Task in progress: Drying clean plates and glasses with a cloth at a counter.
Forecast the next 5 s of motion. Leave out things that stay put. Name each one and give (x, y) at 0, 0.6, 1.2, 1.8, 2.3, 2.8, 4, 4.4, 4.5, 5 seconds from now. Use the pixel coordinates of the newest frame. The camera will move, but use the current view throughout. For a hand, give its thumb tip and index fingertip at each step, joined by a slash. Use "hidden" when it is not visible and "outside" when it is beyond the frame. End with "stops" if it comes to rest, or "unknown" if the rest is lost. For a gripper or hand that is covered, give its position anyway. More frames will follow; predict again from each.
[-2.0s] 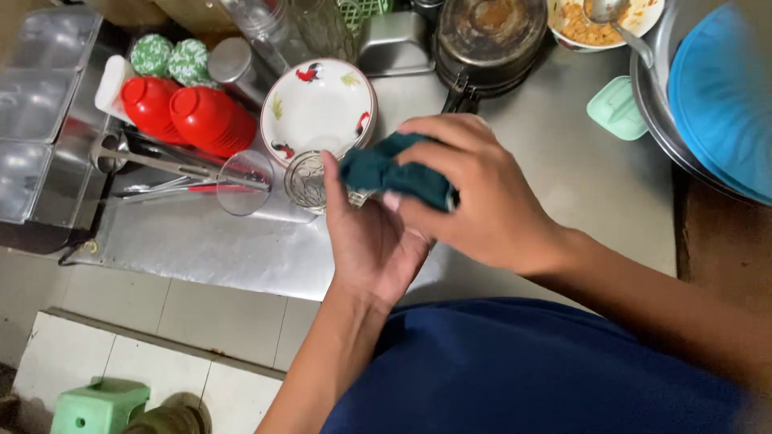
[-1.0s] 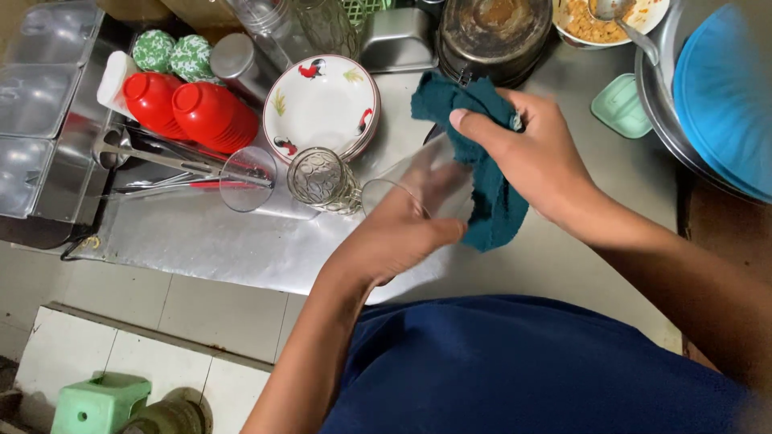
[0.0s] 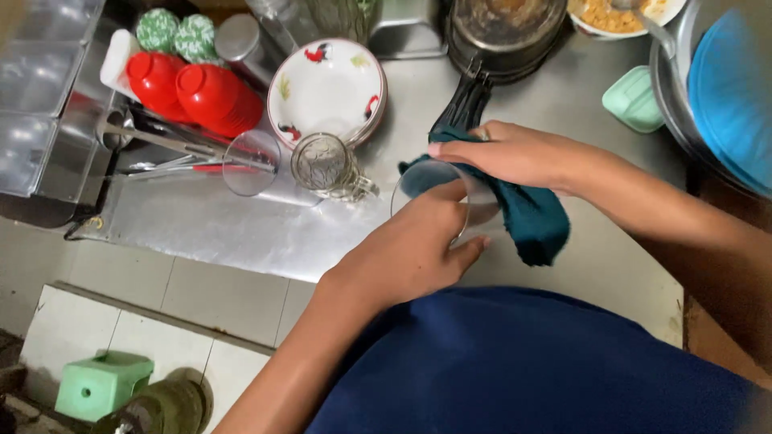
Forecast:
dark teal cloth: (513, 203) (543, 180) (500, 180) (484, 159) (421, 137) (391, 176) (492, 164) (520, 204) (519, 222) (507, 227)
frosted clear plastic tumbler: (444, 199) (458, 197) (440, 176) (418, 199) (394, 202) hidden (443, 210) (406, 188) (402, 154) (422, 132)
left hand: (484, 247)/(460, 234) (418, 193)/(445, 170) (437, 205)/(462, 175) (370, 173)/(438, 151) (324, 165)/(405, 158) (330, 157)/(393, 132) (382, 172)/(440, 178) (382, 159)/(430, 158) (371, 141)/(421, 138) (396, 130)/(430, 152)
right hand: (431, 152)/(450, 182) (483, 124)/(471, 178) (477, 106)/(467, 137) (469, 105)/(463, 129) (423, 164)/(427, 124) (399, 192)/(396, 161) (468, 150)/(465, 155) (484, 174)/(488, 174) (496, 190)/(497, 179) (473, 99)/(466, 79)

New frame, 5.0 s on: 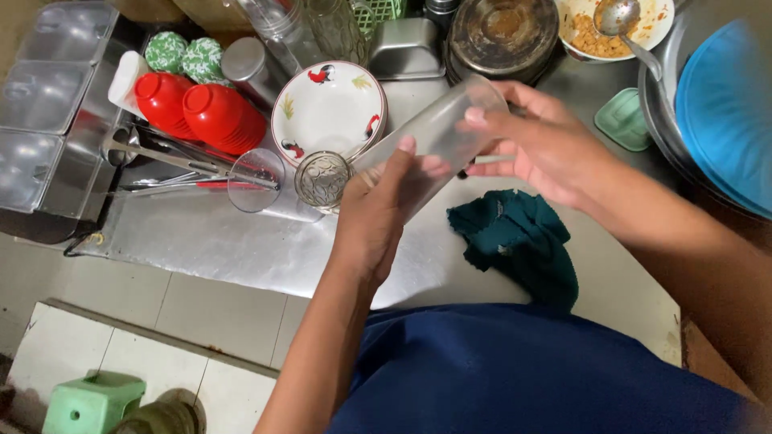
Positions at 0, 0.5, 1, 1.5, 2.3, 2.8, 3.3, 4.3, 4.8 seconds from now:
dark teal cloth: (519, 241) (519, 241) (519, 241) (519, 241) (519, 241) (519, 241) (519, 241) (453, 170) (416, 174)
frosted clear plastic tumbler: (428, 147) (435, 62) (420, 77) (415, 66) stops
clear plastic tumbler: (269, 186) (269, 186) (269, 186) (269, 186) (231, 196) (342, 189) (402, 180) (426, 210) (413, 187)
left hand: (403, 144)/(436, 167) (397, 171)/(394, 165) (404, 183)/(409, 178) (345, 184)/(352, 176) (212, 212)/(197, 192) (186, 137)/(287, 141) (376, 155)/(428, 175) (389, 161)/(441, 185) (368, 150)/(432, 154)
right hand: (479, 117)/(472, 97) (434, 65)/outside (422, 95)/(432, 15) (466, 161)/(471, 107) (450, 190)/(442, 157) (401, 200)/(375, 125) (465, 206)/(457, 171) (418, 181)/(407, 143) (413, 206)/(396, 169)

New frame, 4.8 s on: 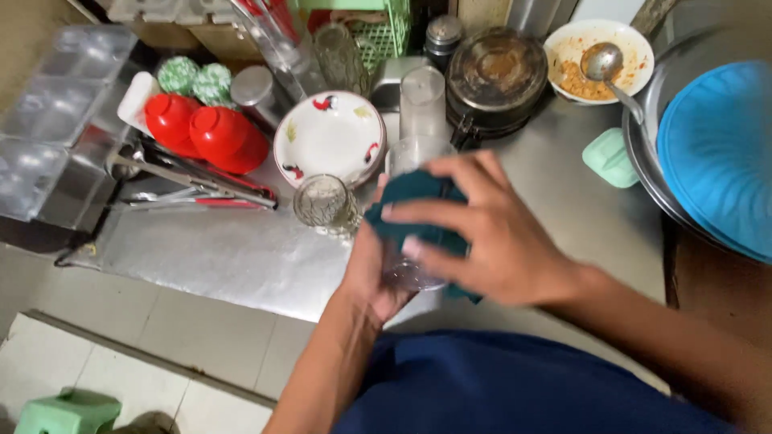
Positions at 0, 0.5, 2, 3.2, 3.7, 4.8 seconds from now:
dark teal cloth: (422, 211) (467, 183) (426, 217) (459, 209) (436, 234) (465, 220)
clear plastic tumbler: (416, 217) (433, 228) (417, 224) (417, 225) (412, 219) (423, 216)
left hand: (376, 180)/(435, 187) (395, 191)/(446, 200) (375, 179)/(439, 200) (380, 182)/(431, 211) (375, 175)/(440, 203) (388, 171)/(428, 205)
right hand: (416, 237)/(402, 202) (433, 207)/(420, 167) (419, 256)/(397, 213) (430, 231)/(420, 167) (429, 266)/(406, 205) (441, 245)/(423, 180)

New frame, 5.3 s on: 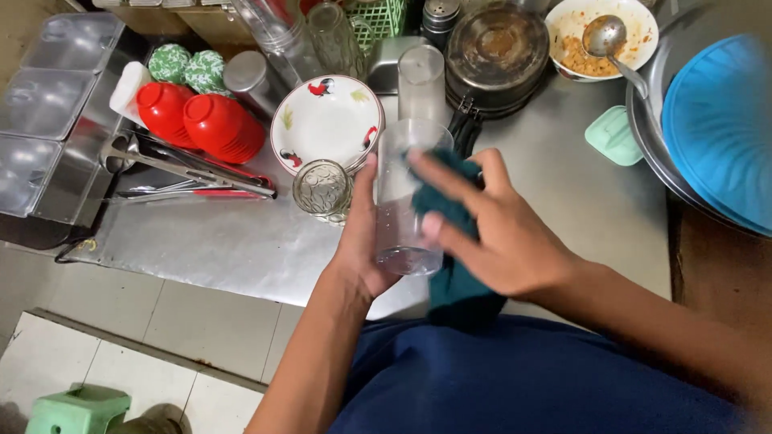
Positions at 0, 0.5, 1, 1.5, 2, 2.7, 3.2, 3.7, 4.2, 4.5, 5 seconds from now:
dark teal cloth: (456, 229) (463, 221) (455, 220) (462, 218) (462, 223) (498, 244) (502, 255) (504, 257) (515, 252) (464, 240) (469, 249)
clear plastic tumbler: (411, 200) (417, 206) (413, 208) (419, 205) (418, 210) (425, 224) (437, 222) (451, 225) (456, 218) (431, 214) (445, 205)
left hand: (366, 158)/(429, 193) (381, 163)/(433, 197) (372, 165)/(435, 192) (381, 167)/(424, 193) (380, 167)/(435, 207) (440, 220)/(429, 197) (441, 271)/(426, 198) (460, 281)/(441, 193) (408, 217)/(417, 222) (419, 187)/(462, 186) (418, 163)/(459, 170)
right hand: (434, 224)/(421, 158) (433, 231)/(414, 160) (431, 238)/(416, 164) (434, 235)/(417, 161) (437, 227)/(429, 153) (463, 173)/(460, 141) (444, 214)/(451, 195) (465, 228)/(449, 197) (474, 199)/(480, 187) (459, 238)/(440, 176) (462, 239)/(459, 211)

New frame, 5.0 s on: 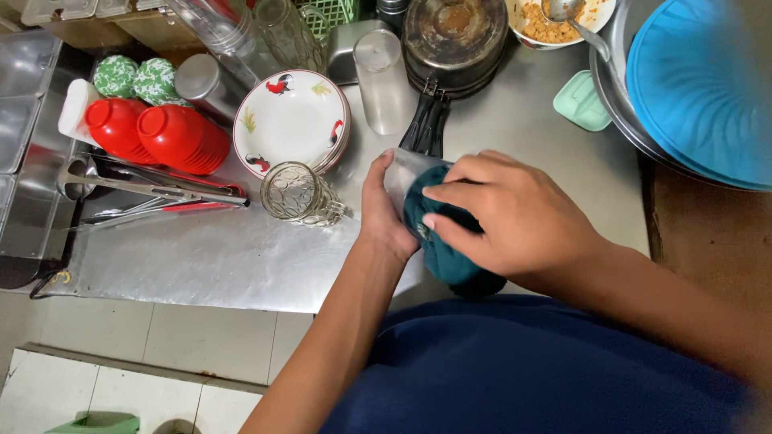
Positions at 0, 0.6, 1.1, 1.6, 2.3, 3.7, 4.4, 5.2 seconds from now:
dark teal cloth: (444, 235) (437, 247) (415, 211) (427, 237) (429, 235) (415, 239) (430, 244) (425, 206)
left hand: (387, 151)/(431, 154) (392, 147)/(429, 157) (393, 149)/(428, 161) (402, 137)/(416, 149) (389, 149)/(406, 159) (378, 145)/(405, 155) (382, 149)/(407, 156) (369, 149)/(401, 150)
right hand: (436, 225)/(431, 196) (439, 226)/(406, 192) (410, 190)/(395, 169) (424, 208)/(393, 171) (432, 228)/(398, 202) (401, 201)/(380, 153) (417, 215)/(393, 177) (426, 169)/(386, 160)

